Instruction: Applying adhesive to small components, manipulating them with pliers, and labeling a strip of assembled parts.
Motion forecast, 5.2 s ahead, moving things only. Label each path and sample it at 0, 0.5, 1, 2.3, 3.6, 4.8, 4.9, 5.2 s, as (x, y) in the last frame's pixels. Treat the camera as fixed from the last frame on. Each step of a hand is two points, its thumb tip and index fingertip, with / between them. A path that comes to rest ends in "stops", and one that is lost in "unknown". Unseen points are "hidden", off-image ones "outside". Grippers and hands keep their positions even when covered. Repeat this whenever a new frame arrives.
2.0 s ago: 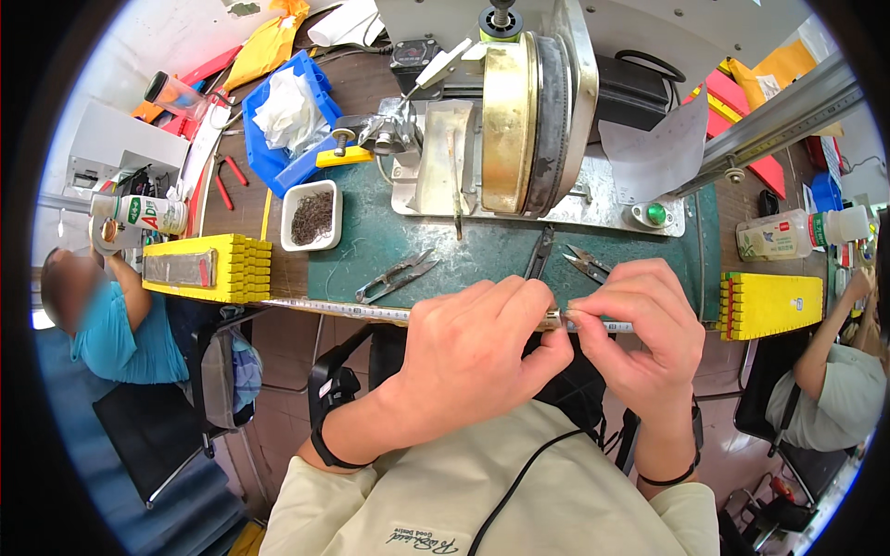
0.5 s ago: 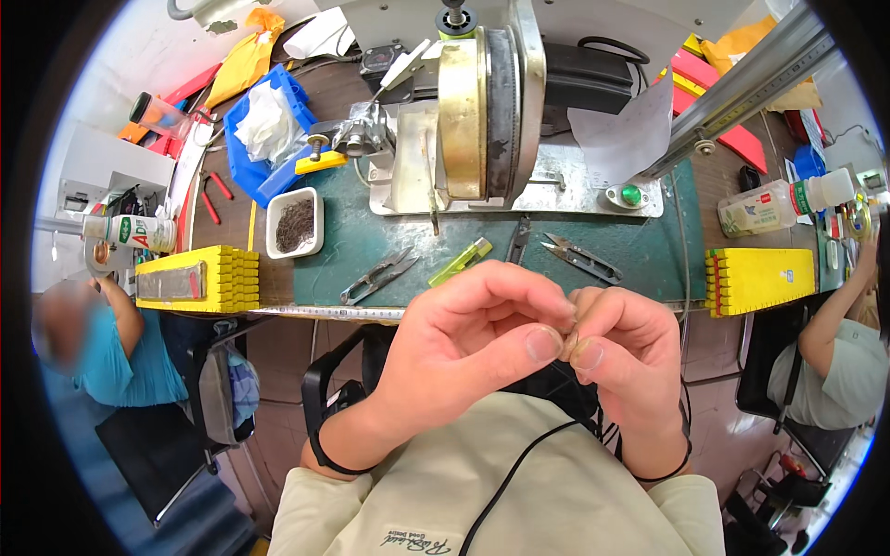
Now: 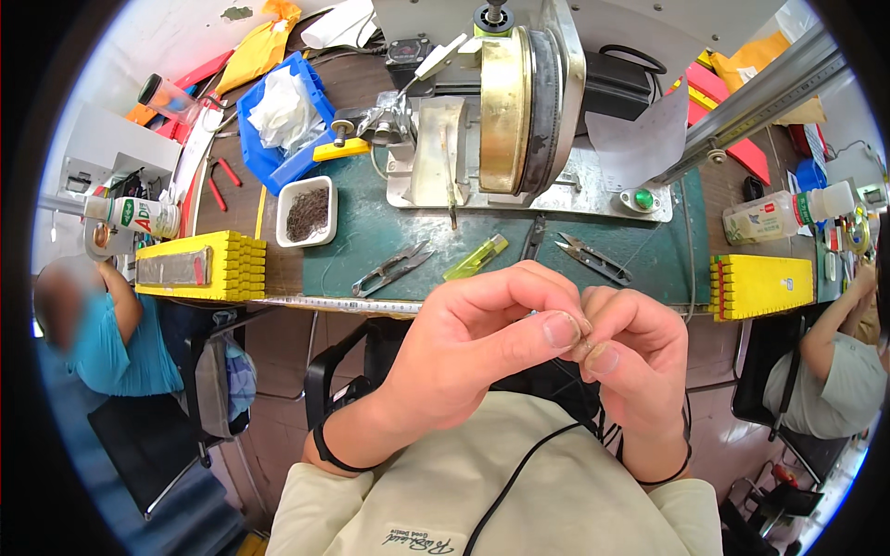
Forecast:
tiny metal hook on thin line: (584, 338) (579, 327) (565, 337) hidden hidden hidden hidden hidden
stack of yellow notched foam boards with blue label: (762, 286) (762, 286) (762, 286) (762, 286) (762, 286) (736, 294) stops
left hand: (554, 325)/(568, 327) (540, 318)/(564, 318) (550, 340)/(558, 326) (738, 309)/(764, 299) (633, 487)/(681, 467) (799, 295)/(808, 292) stops
right hand: (582, 360)/(581, 349) (566, 370)/(566, 335) (566, 359)/(562, 341) (802, 393)/(786, 396) unknown

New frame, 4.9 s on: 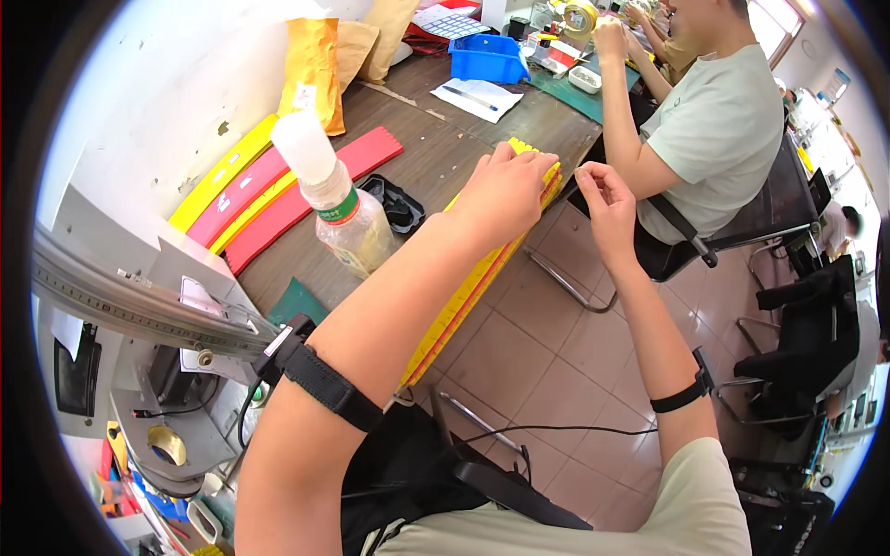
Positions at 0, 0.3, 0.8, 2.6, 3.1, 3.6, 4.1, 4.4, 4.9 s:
stack of yellow notched foam boards with blue label: (480, 271) (487, 266) (488, 262) (455, 274) (459, 271) (459, 278) (459, 269) (453, 274) (408, 295)
left hand: (534, 186)/(550, 162) (541, 176)/(557, 157) (540, 172)/(555, 157) (410, 378)/(377, 293) (416, 374)/(378, 286) (410, 369)/(371, 274) (416, 367)/(371, 277) (422, 371)/(378, 276) (420, 555)/(416, 545)
right hand: (583, 175)/(580, 171) (572, 175)/(571, 174) (566, 173)/(565, 171) (418, 497)/(426, 499) (419, 493)/(427, 495) (421, 487)/(427, 491) (421, 479)/(427, 485) (424, 476)/(428, 482) (545, 376)/(519, 379)

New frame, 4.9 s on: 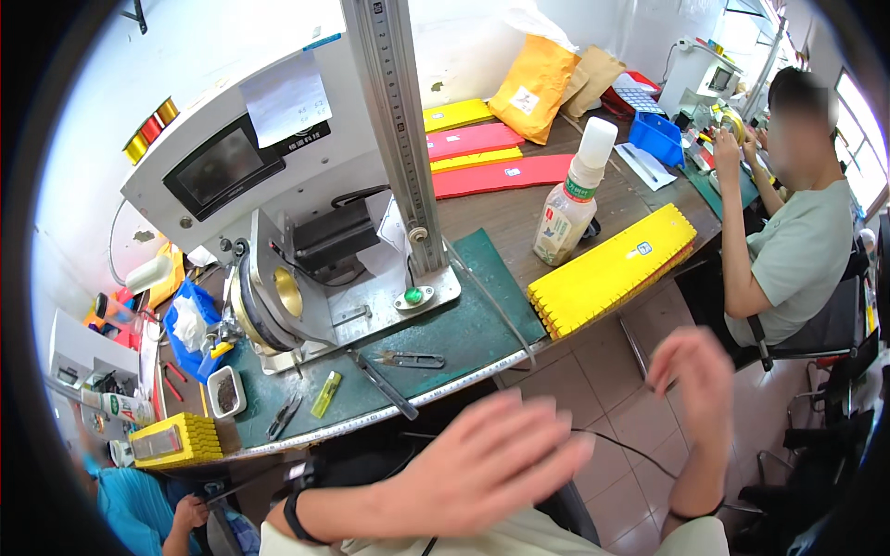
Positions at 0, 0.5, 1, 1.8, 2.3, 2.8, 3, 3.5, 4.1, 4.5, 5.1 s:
pink notched foam board with blue label: (470, 140) (470, 140) (470, 140) (470, 140) (470, 140) (508, 136) (511, 121) (518, 75) (820, 123) (515, 363) (531, 363)
left hand: (533, 479)/(579, 438) (440, 526)/(447, 524) (433, 503)/(436, 497) (435, 496)/(441, 487) (420, 483)/(423, 474) (414, 467)/(419, 458) (416, 462)/(421, 453) (421, 475)/(429, 467) (429, 513)/(442, 514) (432, 529)/(283, 319) (378, 377)/(358, 294)
right hand: (679, 349)/(662, 348) (604, 165)/(606, 163) (575, 149)/(594, 158) (570, 172)/(572, 140) (543, 150)/(560, 147) (511, 170)/(488, 125) (505, 166)/(491, 136) (551, 106)/(542, 81) (766, 244)/(771, 229) (665, 368)/(674, 337) (705, 372)/(736, 317)

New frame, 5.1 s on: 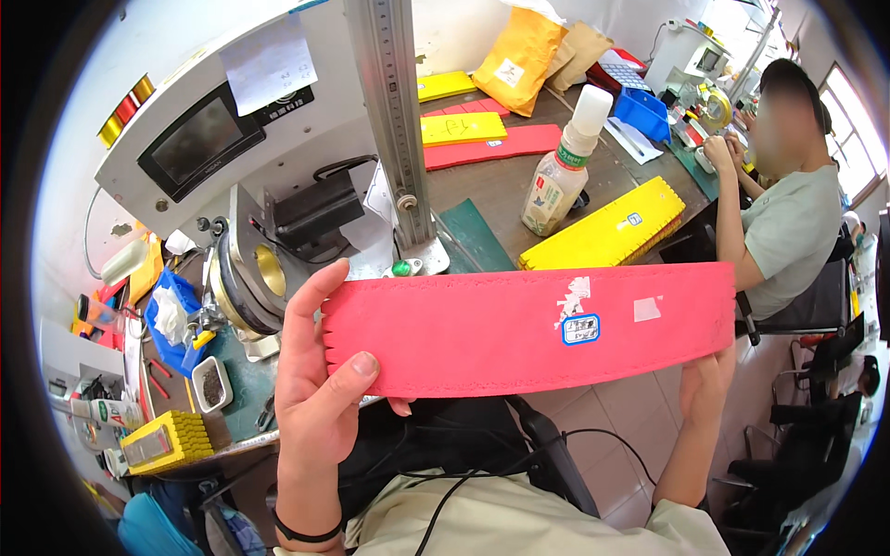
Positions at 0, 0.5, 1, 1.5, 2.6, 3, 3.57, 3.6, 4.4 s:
pink notched foam board with blue label: (535, 331) (647, 318) (414, 326) (440, 337) (550, 340) (608, 256) (616, 239) stops
left hand: (369, 356)/(342, 269) (507, 443)/(478, 421) (380, 316)/(381, 288) (316, 368)/(309, 329) (433, 428)/(396, 328) (545, 338)/(514, 253) (588, 304)/(547, 235) (592, 305)/(549, 233) (128, 396)/(125, 385)
right hand: (701, 340)/(727, 286) (688, 330)/(673, 300) (571, 422)/(566, 324) (609, 399)/(581, 338) (691, 310)/(642, 297) (612, 363)/(572, 355) (465, 471)/(455, 464) (465, 471)/(455, 464) (455, 447)/(460, 462)

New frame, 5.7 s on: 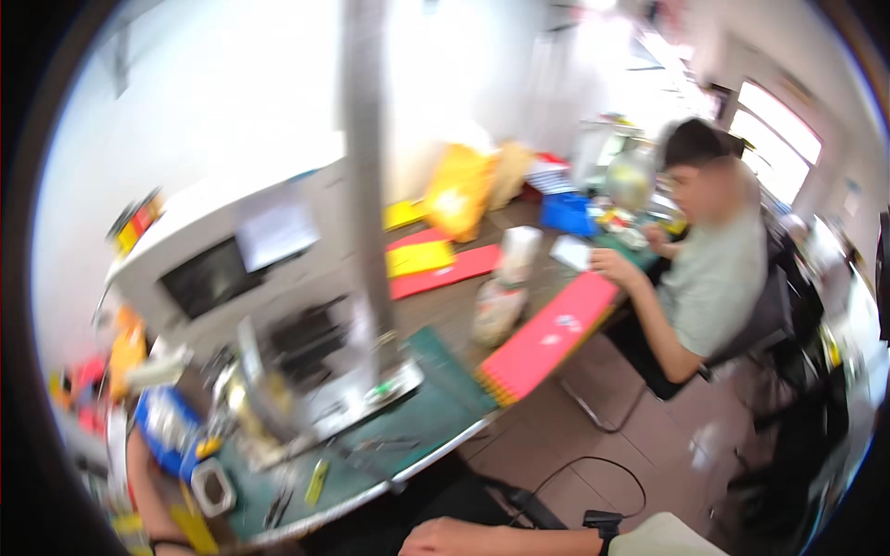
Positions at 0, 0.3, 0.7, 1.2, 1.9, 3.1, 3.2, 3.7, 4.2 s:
pink notched foam board with blue label: (551, 334) (551, 334) (551, 334) (551, 334) (551, 334) (525, 364) (511, 379) (506, 388) (505, 393)
clear pen with black grip: hidden hidden hidden hidden (519, 527) (639, 321) (620, 324) (562, 340) (568, 345)
pen cap with black clip: hidden hidden hidden hidden hidden (460, 385) (439, 401) (433, 402) (432, 410)
left hand: (203, 551)/(196, 538) (218, 516)/(207, 501) (223, 517)/(204, 508) outside outside (496, 423)/(496, 375) (474, 440)/(482, 395) (464, 441)/(476, 399) (463, 448)/(477, 403)
right hand: outside outside outside (456, 551)/(407, 502) (491, 533)/outside (636, 321)/(629, 310) (610, 326)/(611, 312) (538, 360)/(544, 342) (541, 366)/(551, 348)

